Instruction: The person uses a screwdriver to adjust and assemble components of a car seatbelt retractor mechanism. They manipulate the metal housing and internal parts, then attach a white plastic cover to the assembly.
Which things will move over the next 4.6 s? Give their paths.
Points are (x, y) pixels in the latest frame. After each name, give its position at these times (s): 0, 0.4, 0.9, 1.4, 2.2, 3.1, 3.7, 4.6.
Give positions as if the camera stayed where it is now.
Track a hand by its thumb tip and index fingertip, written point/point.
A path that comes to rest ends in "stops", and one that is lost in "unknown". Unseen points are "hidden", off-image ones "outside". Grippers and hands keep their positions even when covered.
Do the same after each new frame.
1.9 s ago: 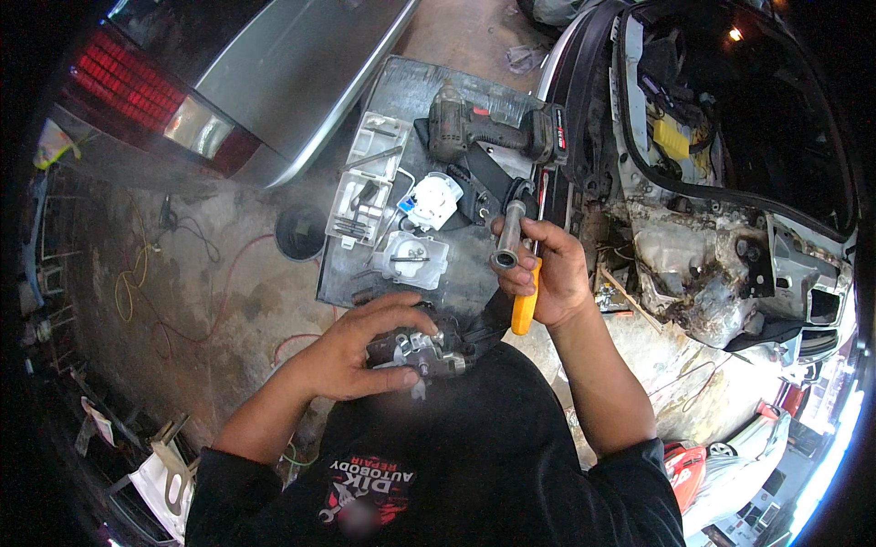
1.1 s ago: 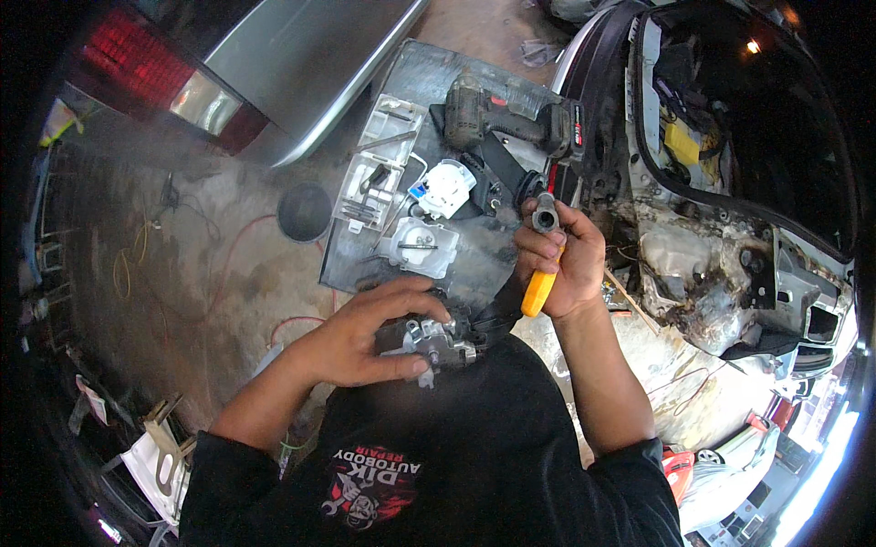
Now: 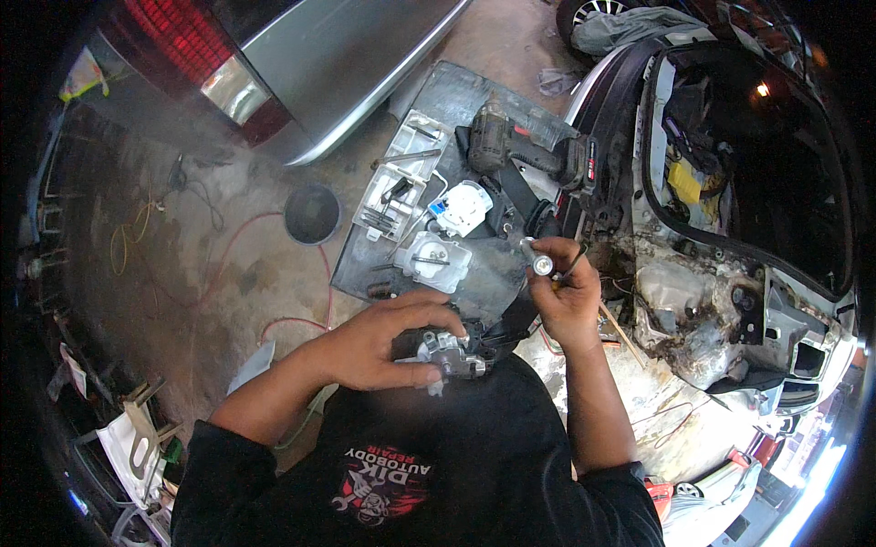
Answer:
metal seatbelt retractor with black strap: (442, 353) (441, 354) (440, 356) (438, 351) (419, 331) (407, 317) (405, 320) (436, 325)
yellow-handled screwdriver: (567, 272) (563, 269) (539, 261) (509, 258) (497, 236) (500, 212) (509, 220) (526, 235)
long silver socket: (537, 258) (533, 259) (515, 259) (486, 257) (490, 260) stops
right hand: (534, 274)/(536, 246) (528, 273)/(531, 248) (514, 253)/(522, 259) (496, 250)/(505, 255) (501, 253)/(503, 238) (486, 244)/(507, 228) (511, 254)/(514, 237) (519, 265)/(532, 248)

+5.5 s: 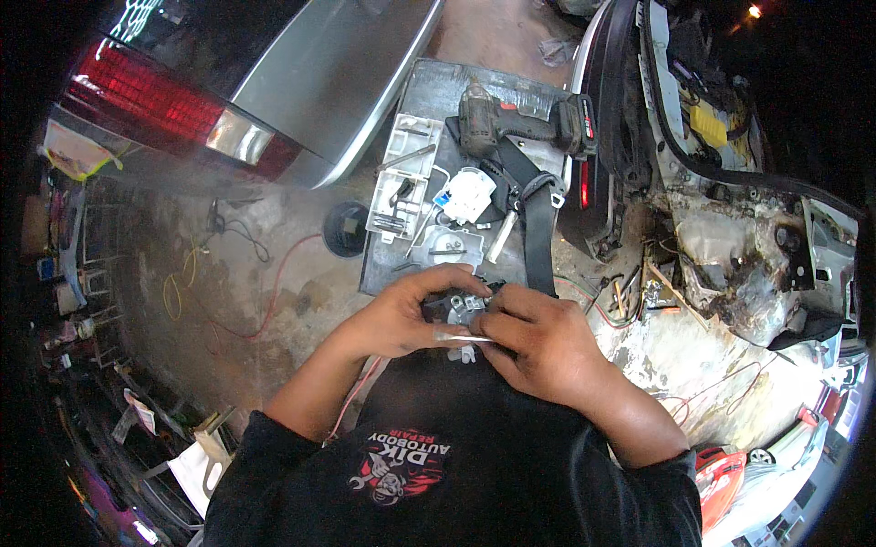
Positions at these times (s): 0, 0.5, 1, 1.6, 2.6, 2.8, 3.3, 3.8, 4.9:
metal seatbelt retractor with black strap: (460, 313) (463, 318) (462, 315) (451, 325) (459, 327) (460, 330) (464, 329) (458, 341) (468, 323)
yellow-handled screwdriver: (479, 339) (478, 359) (567, 277) (542, 300) (560, 292) (580, 293) (582, 296) (566, 301) (557, 323)
left hand: (466, 342)/(483, 294) (470, 344)/(487, 293) (453, 338)/(466, 290) (438, 349)/(447, 267) (445, 371)/(460, 273) (445, 375)/(467, 293) (448, 374)/(466, 277) (435, 384)/(464, 295) (455, 366)/(449, 259)
right hand: (489, 349)/(493, 333) (494, 349)/(485, 331) (558, 298)/(554, 283) (526, 328)/(533, 287) (543, 315)/(540, 282) (551, 306)/(550, 279) (555, 315)/(551, 281) (532, 338)/(527, 313) (551, 318)/(556, 293)

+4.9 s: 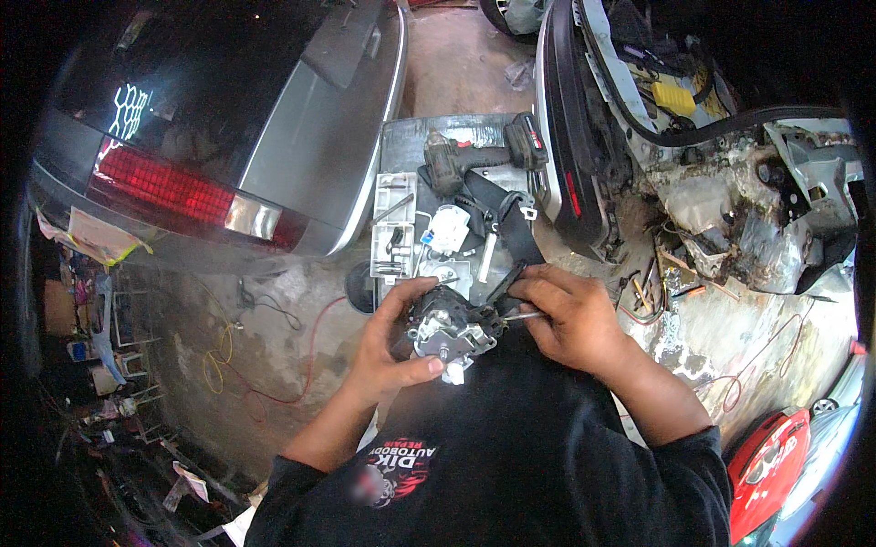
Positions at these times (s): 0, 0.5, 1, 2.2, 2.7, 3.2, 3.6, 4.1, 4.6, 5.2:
metal seatbelt retractor with black strap: (450, 330) (452, 331) (451, 330) (450, 332) (441, 333) (439, 333) (434, 331) (439, 332) (402, 340) (412, 335)
yellow-handled screwdriver: (531, 316) (533, 318) (541, 314) (610, 235) (597, 236) (590, 225) (579, 250) (521, 296) (634, 173) (598, 194)
right hand: (527, 314)/(521, 289) (537, 315)/(530, 297) (543, 314)/(534, 295) (607, 240)/(600, 223) (596, 243)/(585, 222) (597, 232)/(589, 210) (575, 253)/(563, 227) (523, 294)/(520, 273) (628, 175)/(636, 178) (594, 196)/(603, 194)

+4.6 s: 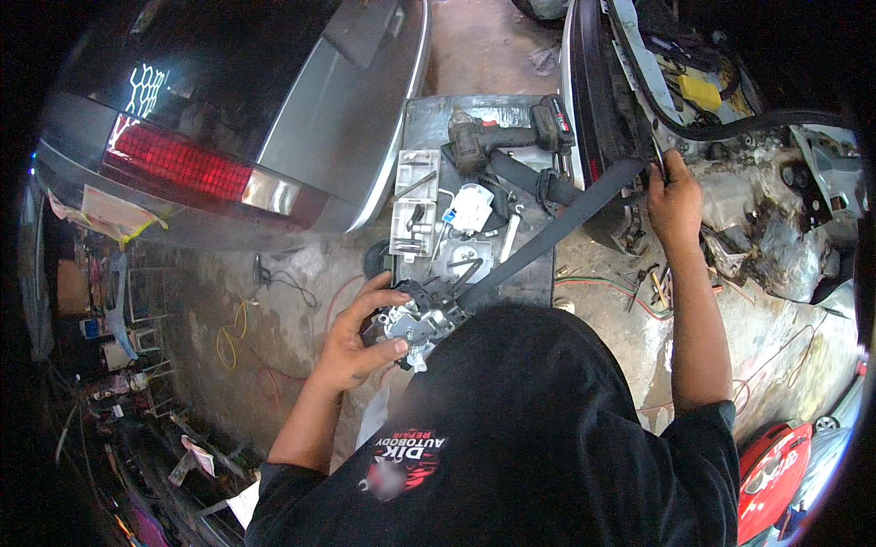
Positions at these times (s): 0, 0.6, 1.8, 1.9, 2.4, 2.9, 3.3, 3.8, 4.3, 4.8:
metal seatbelt retractor with black strap: (420, 319) (431, 313) (441, 312) (442, 312) (441, 309) (443, 305) (431, 301) (429, 296) (437, 292) (442, 275)
yellow-handled screwdriver: (661, 163) (625, 181) (540, 270) (538, 277) (538, 265) (529, 269) (592, 194) (601, 193) (540, 252) (516, 275)
left hand: (407, 350)/(403, 302) (416, 345)/(408, 286) (426, 340)/(421, 285) (426, 340)/(421, 285) (427, 339)/(419, 287) (428, 329)/(417, 282) (421, 325)/(410, 277) (423, 320)/(411, 259) (432, 312)/(422, 255) (426, 288)/(421, 245)
right hand: (655, 164)/(663, 168) (620, 182)/(630, 181) (553, 267)/(547, 248) (545, 275)/(537, 254) (554, 260)/(548, 249) (545, 262)/(541, 252) (603, 200)/(600, 188) (605, 199)/(605, 188) (545, 252)/(545, 238) (508, 308)/(503, 266)

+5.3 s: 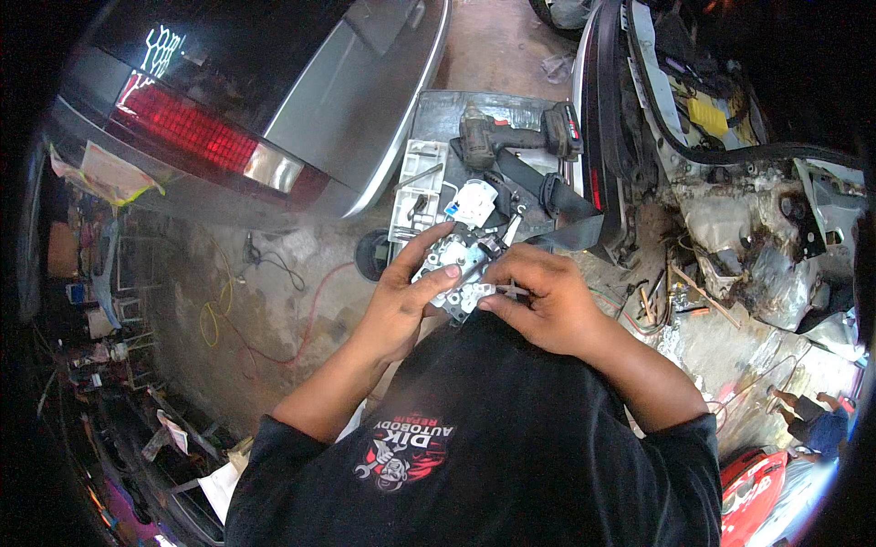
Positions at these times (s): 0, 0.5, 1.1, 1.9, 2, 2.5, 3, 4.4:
metal seatbelt retractor with black strap: (460, 269) (463, 267) (463, 265) (471, 248) (472, 249) (468, 262) (471, 266) (468, 269)
yellow-handled screwdriver: (504, 286) (501, 278) (497, 284) (511, 300) (510, 303) (509, 326) (509, 339) (509, 343)
left hand: (456, 269)/(451, 231) (458, 266)/(455, 231) (463, 264)/(461, 229) (472, 284)/(441, 224) (474, 284)/(443, 224) (466, 295)/(432, 234) (469, 313)/(432, 243) (471, 314)/(414, 227)
right hand: (488, 304)/(490, 281) (499, 291)/(493, 268) (498, 294)/(484, 272) (487, 299)/(507, 267) (486, 301)/(507, 267) (486, 313)/(502, 289) (491, 317)/(508, 294) (484, 327)/(503, 295)

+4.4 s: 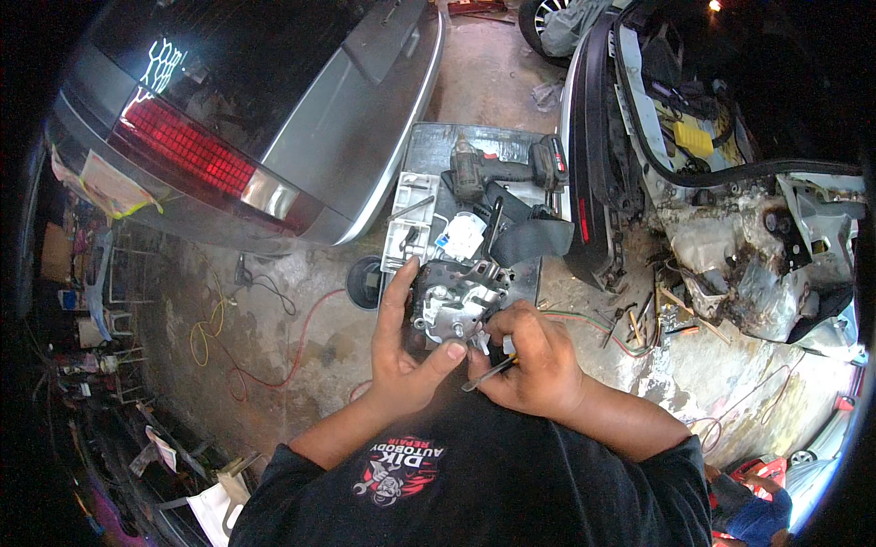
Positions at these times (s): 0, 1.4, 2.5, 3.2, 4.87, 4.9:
metal seatbelt retractor with black strap: (457, 301) (455, 301) (466, 344) stops
yellow-handled screwdriver: (497, 369) (498, 365) (567, 326) (560, 337) (559, 351) (557, 352)
left hand: (461, 343)/(407, 261) (459, 341)/(417, 264) (455, 371)/(460, 300) (450, 392)/(459, 306) (459, 388)/(466, 307) (459, 388)/(466, 306)
right hand: (473, 355)/(491, 325) (473, 358)/(487, 324) (573, 324)/(565, 308) (569, 332)/(564, 319) (566, 348)/(562, 333) (565, 351)/(560, 336)

